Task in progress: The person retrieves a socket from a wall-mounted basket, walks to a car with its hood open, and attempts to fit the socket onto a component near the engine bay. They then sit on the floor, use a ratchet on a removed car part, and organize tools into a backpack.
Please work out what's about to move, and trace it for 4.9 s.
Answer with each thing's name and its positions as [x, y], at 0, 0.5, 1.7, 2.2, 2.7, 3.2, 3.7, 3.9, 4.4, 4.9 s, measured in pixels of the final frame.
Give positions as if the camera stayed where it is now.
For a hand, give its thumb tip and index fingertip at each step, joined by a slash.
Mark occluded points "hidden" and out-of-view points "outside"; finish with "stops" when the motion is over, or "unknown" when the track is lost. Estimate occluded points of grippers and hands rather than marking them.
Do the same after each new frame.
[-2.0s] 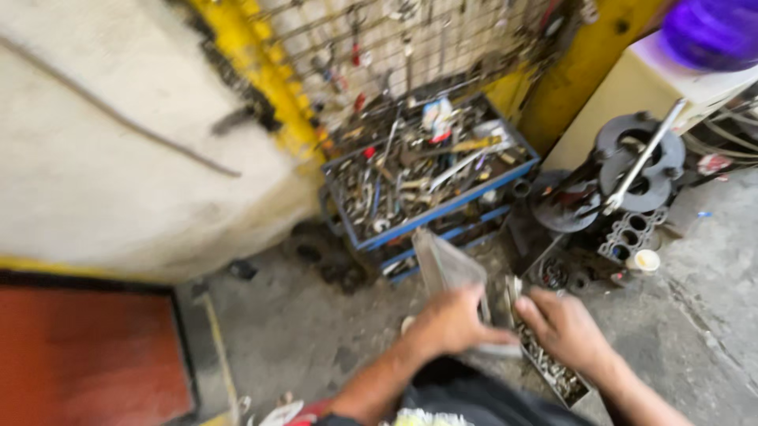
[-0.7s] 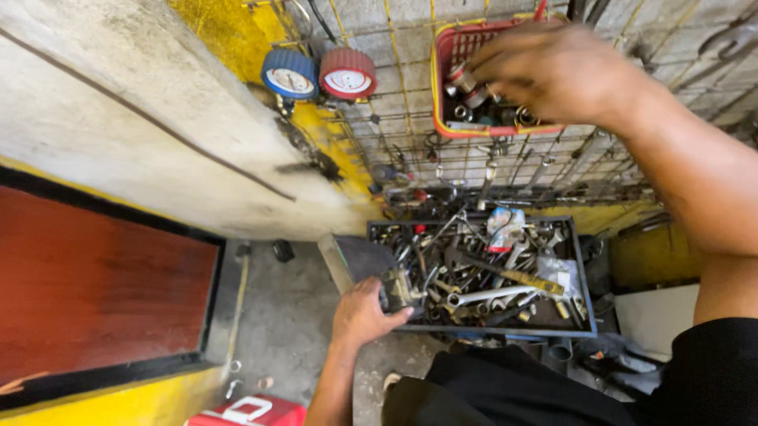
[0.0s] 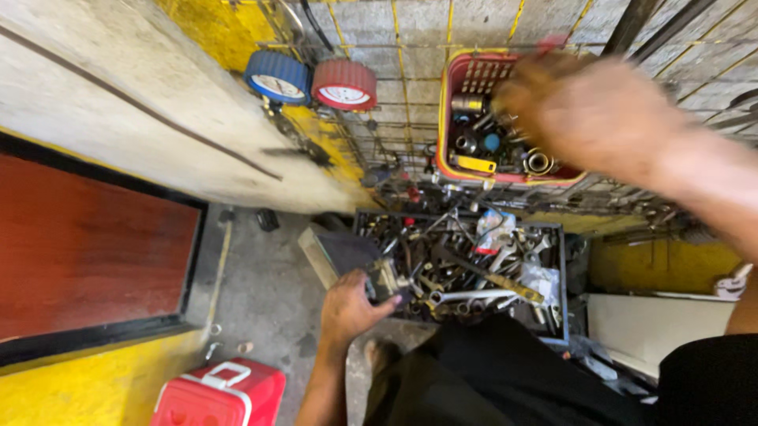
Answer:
finned metal AC evaporator core: [346, 258] [338, 251] [348, 260] [353, 255] [357, 247] [356, 247] [356, 241] [353, 239] [359, 245] [357, 247]
silver flange plate with valve fitting: [390, 277] [380, 266] [390, 287] [396, 285] [406, 274] [404, 275] [405, 265] [402, 259] [413, 267] [405, 270]
left hand: [398, 300]/[368, 285] [386, 290]/[357, 274] [399, 310]/[370, 289] [403, 308]/[374, 286] [413, 297]/[385, 275] [412, 298]/[384, 271] [414, 286]/[385, 261] [411, 280]/[380, 263] [422, 289]/[391, 269] [415, 293]/[383, 278]
right hand: [530, 109]/[508, 84] [523, 137]/[493, 122] [527, 119]/[499, 98] [537, 112]/[506, 88] [492, 138]/[457, 138] [540, 113]/[513, 102] [585, 136]/[508, 118] [577, 107]/[500, 100] [565, 98]/[507, 85] [532, 102]/[493, 82]

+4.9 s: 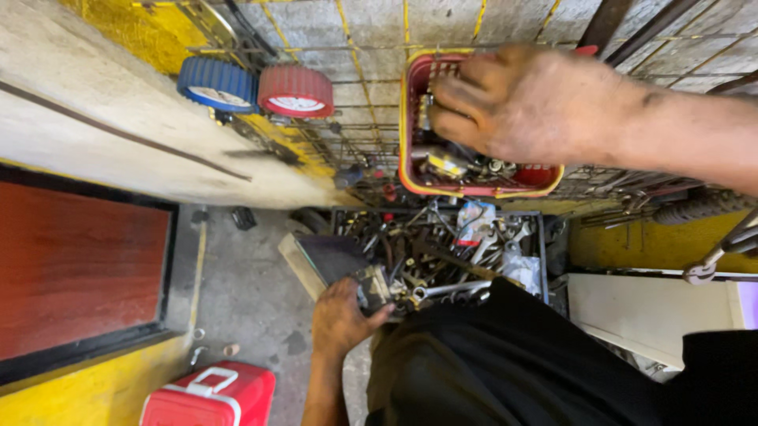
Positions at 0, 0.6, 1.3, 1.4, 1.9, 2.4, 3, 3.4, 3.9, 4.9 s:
finned metal AC evaporator core: [329, 262] [328, 262] [330, 259] [330, 261] [329, 263] [330, 265] [322, 271] [312, 277] [309, 282] [312, 290]
right hand: [499, 122]/[456, 101] [505, 137]/[484, 125] [539, 99]/[470, 76] [529, 108]/[501, 94] [557, 132]/[539, 128] [532, 133]/[527, 130] [525, 130]/[521, 125] [514, 129]/[523, 120] [532, 139]/[539, 125] [582, 225]/[616, 211]

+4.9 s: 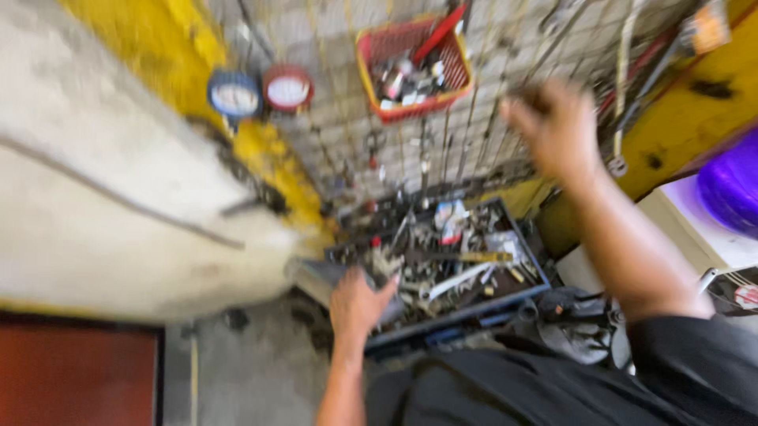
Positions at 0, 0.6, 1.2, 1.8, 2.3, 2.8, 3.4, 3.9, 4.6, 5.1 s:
finned metal AC evaporator core: [326, 282] [325, 314] outside outside outside outside outside outside outside outside
small dark socket: [529, 101] outside outside outside outside outside outside outside outside outside
silver flange plate with valve fitting: hidden [366, 309] outside outside outside outside outside outside outside outside
left hand: [397, 278]/[364, 277] [379, 333]/[347, 316] outside outside outside outside outside outside outside outside
right hand: [502, 110]/[519, 95] outside outside outside outside outside outside outside outside outside

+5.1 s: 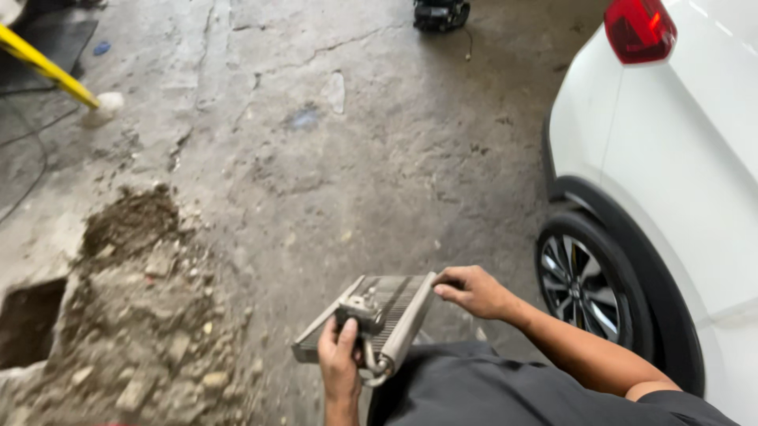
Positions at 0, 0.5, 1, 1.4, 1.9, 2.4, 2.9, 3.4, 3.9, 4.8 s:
finned metal AC evaporator core: [373, 317] [333, 107] outside outside outside outside outside outside outside outside
small dark socket: [449, 283] [412, 124] outside outside outside outside outside outside outside hidden
silver flange plate with valve fitting: [361, 303] [353, 97] outside outside outside outside outside outside outside hidden
left hand: [352, 322]/[356, 315] [341, 102]/[346, 104] outside outside outside outside outside outside outside outside
right hand: [441, 290]/[437, 285] [405, 124]/[404, 127] outside outside outside outside outside outside outside unknown

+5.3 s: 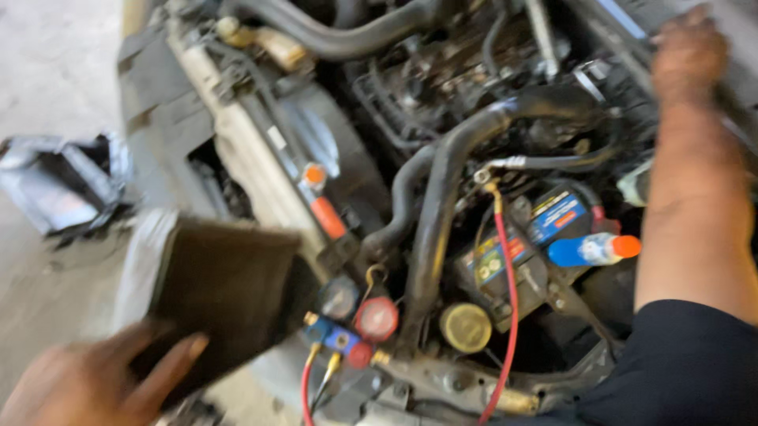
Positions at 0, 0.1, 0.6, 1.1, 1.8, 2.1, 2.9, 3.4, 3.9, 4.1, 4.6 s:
finned metal AC evaporator core: [213, 296] [218, 302] [182, 296] [179, 295] [197, 308] [198, 311] [223, 322] [222, 357] [209, 354] [203, 349] [204, 343]
silver flange plate with valve fitting: hidden hidden [238, 388] [267, 416] outside outside outside outside outside outside outside
left hand: [191, 350]/[161, 335] [200, 347]/[166, 338] [206, 315]/[169, 308] [239, 335]/[207, 323] [260, 360]/[228, 343] [261, 367]/[228, 352] [290, 368]/[251, 350] outside/[318, 425] outside outside outside
right hand: [662, 3]/outside [675, 2]/[666, 5] [433, 307]/[429, 301] [314, 418]/[318, 401] outside outside outside outside outside outside outside

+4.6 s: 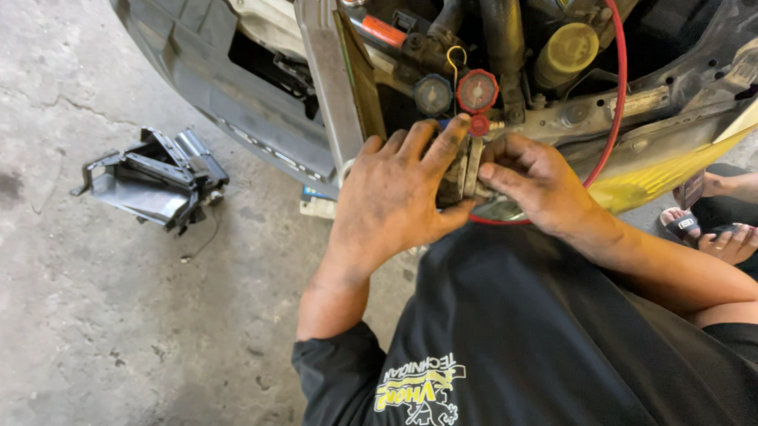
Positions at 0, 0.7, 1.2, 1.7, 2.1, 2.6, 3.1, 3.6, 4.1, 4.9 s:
finned metal AC evaporator core: [343, 85] [342, 79] [293, 79] [286, 88] [290, 83] [288, 92] [282, 86] [280, 77] [282, 75] [275, 83]
silver flange plate with valve fitting: [473, 167] [468, 163] [518, 133] [488, 142] [465, 152] [400, 151] [389, 147] [392, 142] [401, 137] [394, 132]
left hand: [470, 206]/[461, 115] [455, 210]/[454, 112] [402, 168]/[353, 73] [403, 183]/[357, 87] [410, 186]/[359, 84] [392, 198]/[343, 97] [390, 194]/[341, 93] [399, 181]/[345, 84] [410, 180]/[356, 79] [421, 170]/[339, 71]
right hand: [486, 174]/[485, 169] [471, 193]/[455, 192] [534, 162]/[520, 179] [498, 173]/[504, 183] [470, 184]/[472, 184] [414, 177]/[441, 187] [402, 172]/[417, 183] [399, 172]/[418, 183] [408, 171]/[432, 177] [427, 107]/[411, 118]

